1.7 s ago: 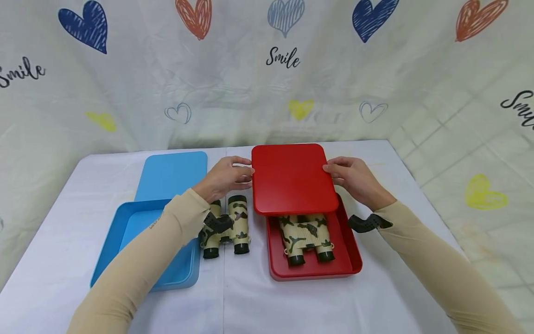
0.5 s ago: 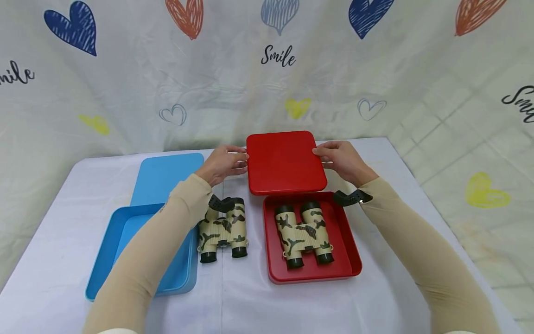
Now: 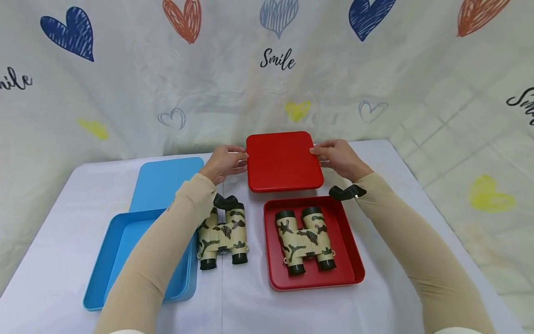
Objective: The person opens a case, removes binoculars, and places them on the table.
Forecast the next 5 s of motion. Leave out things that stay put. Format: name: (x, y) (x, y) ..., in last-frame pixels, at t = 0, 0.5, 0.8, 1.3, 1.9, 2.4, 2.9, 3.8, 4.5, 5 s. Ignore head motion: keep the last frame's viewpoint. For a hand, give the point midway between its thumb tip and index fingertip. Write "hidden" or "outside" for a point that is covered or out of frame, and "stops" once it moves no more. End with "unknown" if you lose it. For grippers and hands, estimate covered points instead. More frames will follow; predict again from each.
red case lid: (284, 161) (284, 161) (284, 164) (284, 168) (286, 173) stops
left hand: (254, 152) (256, 154) (257, 157) (257, 163) (262, 167) (264, 164) (265, 166) (266, 183) (275, 207) (276, 227)
right hand: (319, 148) (318, 149) (317, 153) (318, 159) (320, 163) (321, 165) (326, 164) (329, 173) (328, 202) (319, 225)

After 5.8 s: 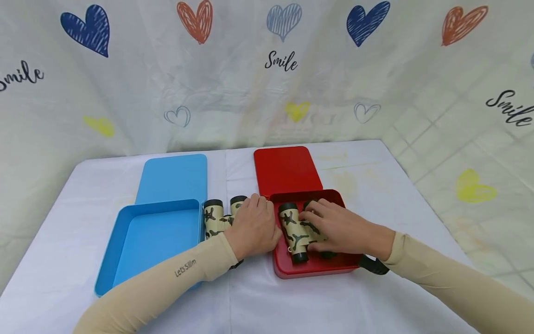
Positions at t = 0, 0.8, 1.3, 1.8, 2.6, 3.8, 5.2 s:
camouflage binoculars: (305, 231) (305, 232) (305, 232) (305, 232) (308, 232) (333, 210) (361, 204)
right hand: (311, 235) (312, 242) (310, 241) (308, 240) (314, 239) (341, 218) (368, 211)

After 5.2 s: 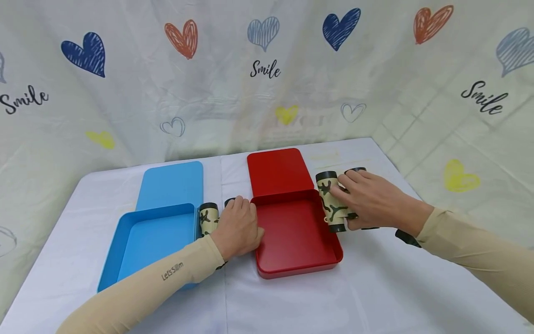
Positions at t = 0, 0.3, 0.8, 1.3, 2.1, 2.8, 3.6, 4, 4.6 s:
camouflage binoculars: (346, 199) (351, 200) (358, 199) (362, 204) (355, 212) stops
right hand: (351, 205) (356, 205) (365, 204) (368, 208) (359, 218) stops

